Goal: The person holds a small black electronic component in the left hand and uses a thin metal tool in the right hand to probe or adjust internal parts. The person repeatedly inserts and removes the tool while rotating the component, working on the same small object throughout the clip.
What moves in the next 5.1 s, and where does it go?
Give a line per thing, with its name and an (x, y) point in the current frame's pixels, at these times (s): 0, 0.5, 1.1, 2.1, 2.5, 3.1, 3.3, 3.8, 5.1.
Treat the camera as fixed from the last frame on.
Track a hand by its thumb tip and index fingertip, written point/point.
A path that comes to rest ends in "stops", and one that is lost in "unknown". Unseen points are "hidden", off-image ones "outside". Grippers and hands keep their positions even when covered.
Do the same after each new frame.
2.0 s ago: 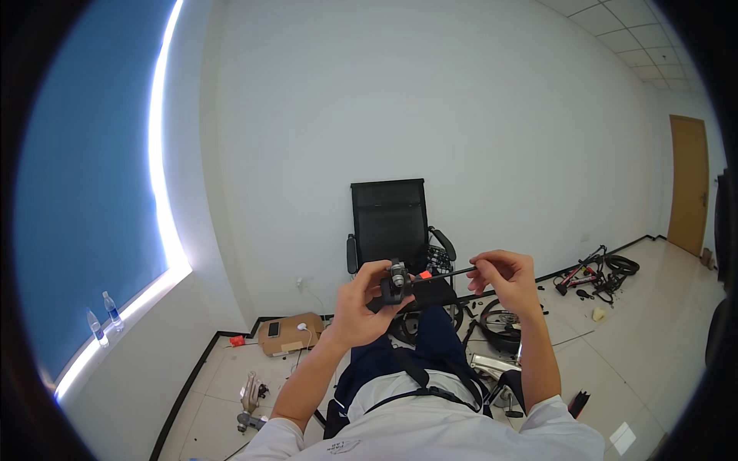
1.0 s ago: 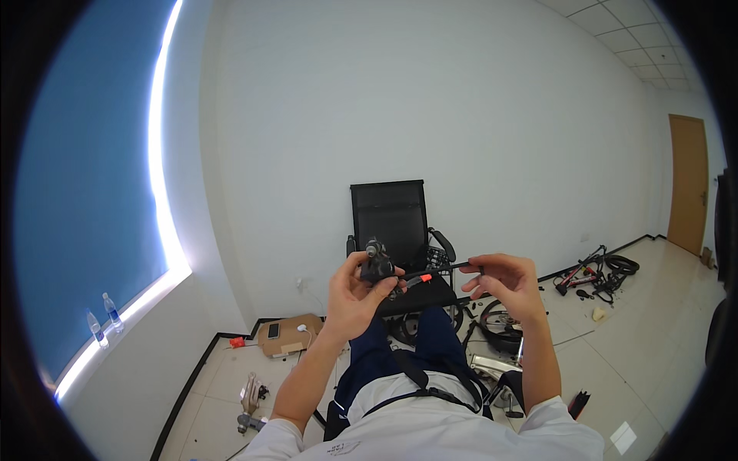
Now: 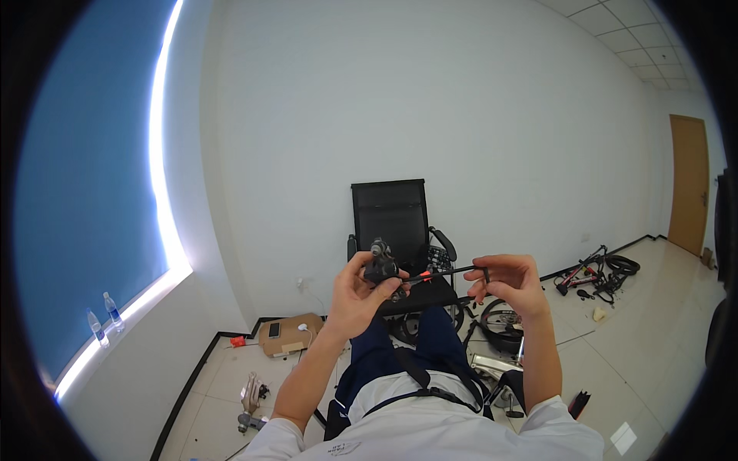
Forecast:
left hand: (395, 281)/(389, 261) (401, 288)/(394, 263) (395, 281)/(390, 261) (394, 283)/(389, 262) (401, 290)/(396, 266) (394, 281)/(389, 264) (396, 282)/(391, 264) (405, 293)/(396, 268) (390, 281)/(390, 265)
right hand: (490, 285)/(476, 263) (488, 264)/(481, 276) (480, 277)/(472, 264) (484, 282)/(469, 269) (486, 265)/(473, 263) (480, 274)/(470, 271) (477, 265)/(470, 279) (476, 264)/(484, 290) (478, 276)/(474, 284)

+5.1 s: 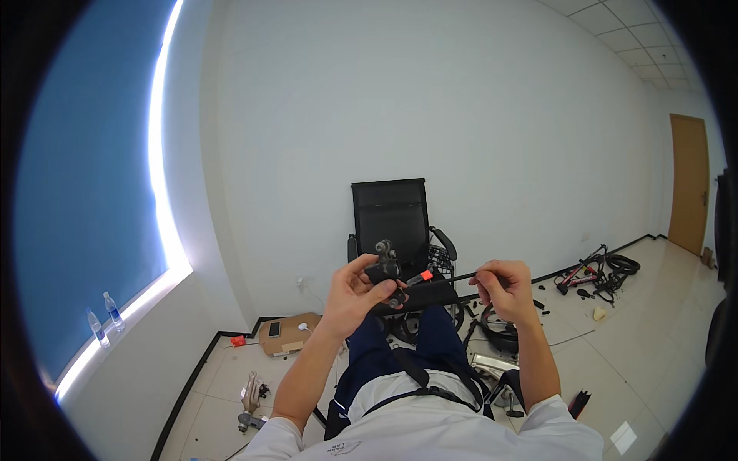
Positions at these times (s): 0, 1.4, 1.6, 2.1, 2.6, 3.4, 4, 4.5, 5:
small black mechanical component: (385, 270) (362, 278) (361, 279) (357, 278) (354, 290) (346, 271) (346, 265) (342, 263) (338, 265)
thin metal hex key: (447, 280) (408, 303) (408, 304) (406, 305) (408, 301) (401, 299) stops
left hand: (391, 279)/(391, 264) (388, 273)/(381, 273) (386, 273)/(382, 274) (374, 272)/(380, 275) (370, 280)/(373, 278) (360, 260)/(365, 265) (355, 252)/(364, 263) (348, 251)/(358, 261) (351, 256)/(359, 262)
right hand: (478, 274)/(474, 283) (426, 306)/(445, 319) (427, 306)/(437, 319) (426, 304)/(445, 326) (428, 293)/(445, 313) (439, 325)/(428, 306) (434, 323)/(426, 300) (432, 324)/(424, 297) (438, 314)/(430, 296)

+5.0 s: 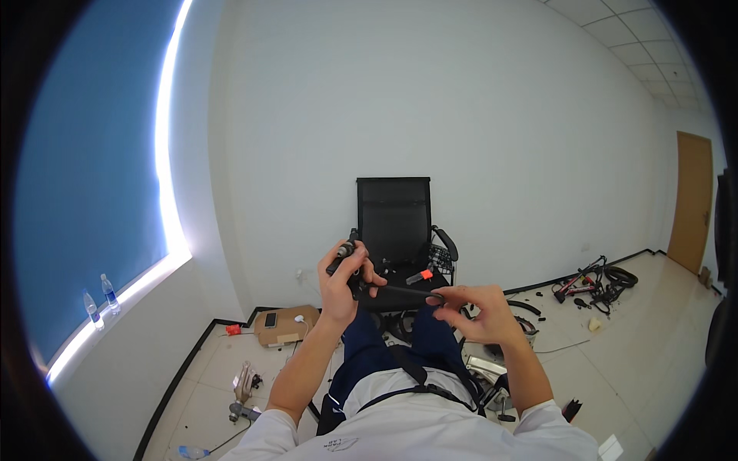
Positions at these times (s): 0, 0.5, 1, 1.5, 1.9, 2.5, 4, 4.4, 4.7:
small black mechanical component: (346, 258) (347, 261) (352, 265) (349, 264) (344, 263) (345, 264) (347, 260) (355, 264) (357, 270)
thin metal hex key: (407, 290) (411, 300) (415, 298) (409, 294) (411, 295) (411, 294) (403, 299) (411, 302) (415, 309)
left hand: (359, 250)/(367, 256) (363, 252)/(370, 258) (369, 257)/(374, 258) (364, 256)/(370, 259) (358, 256)/(365, 257) (362, 255)/(367, 257) (360, 252)/(368, 257) (373, 257)/(378, 261) (375, 263)/(380, 265)
right hand: (443, 313)/(436, 294) (439, 316)/(440, 302) (438, 309)/(445, 304) (439, 306)/(436, 295) (443, 316)/(435, 308) (448, 301)/(436, 293) (444, 320)/(425, 304) (444, 320)/(433, 308) (449, 306)/(431, 309)

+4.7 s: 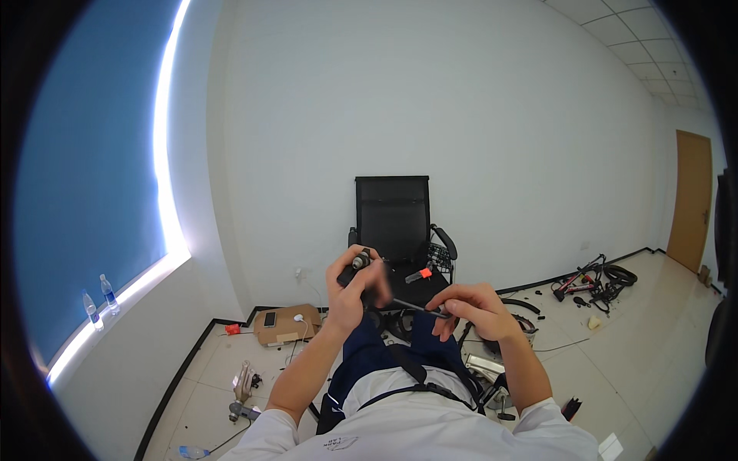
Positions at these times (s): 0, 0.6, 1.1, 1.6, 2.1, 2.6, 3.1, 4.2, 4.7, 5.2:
small black mechanical component: (356, 269) (348, 257) (351, 261) (350, 269) (346, 258) (364, 275) (371, 279) (342, 261) (344, 258) (348, 258)
thin metal hex key: (415, 308) (411, 299) (411, 294) (412, 294) (402, 295) (408, 307) (412, 313) (405, 286) (407, 286) (408, 292)
left hand: (375, 261)/(380, 264) (361, 251)/(368, 256) (366, 254)/(372, 259) (366, 260)/(371, 261) (360, 250)/(368, 256) (372, 251)/(380, 262) (380, 255)/(388, 267) (357, 249)/(362, 251) (359, 248)/(364, 250) (364, 250)/(370, 255)
right hand: (449, 304)/(431, 307) (441, 310)/(435, 294) (440, 302)/(424, 286) (440, 298)/(424, 290) (430, 322)/(420, 297) (429, 343)/(428, 315) (427, 354)/(432, 324) (432, 304)/(427, 299) (434, 304)/(427, 300) (438, 303)/(433, 293)

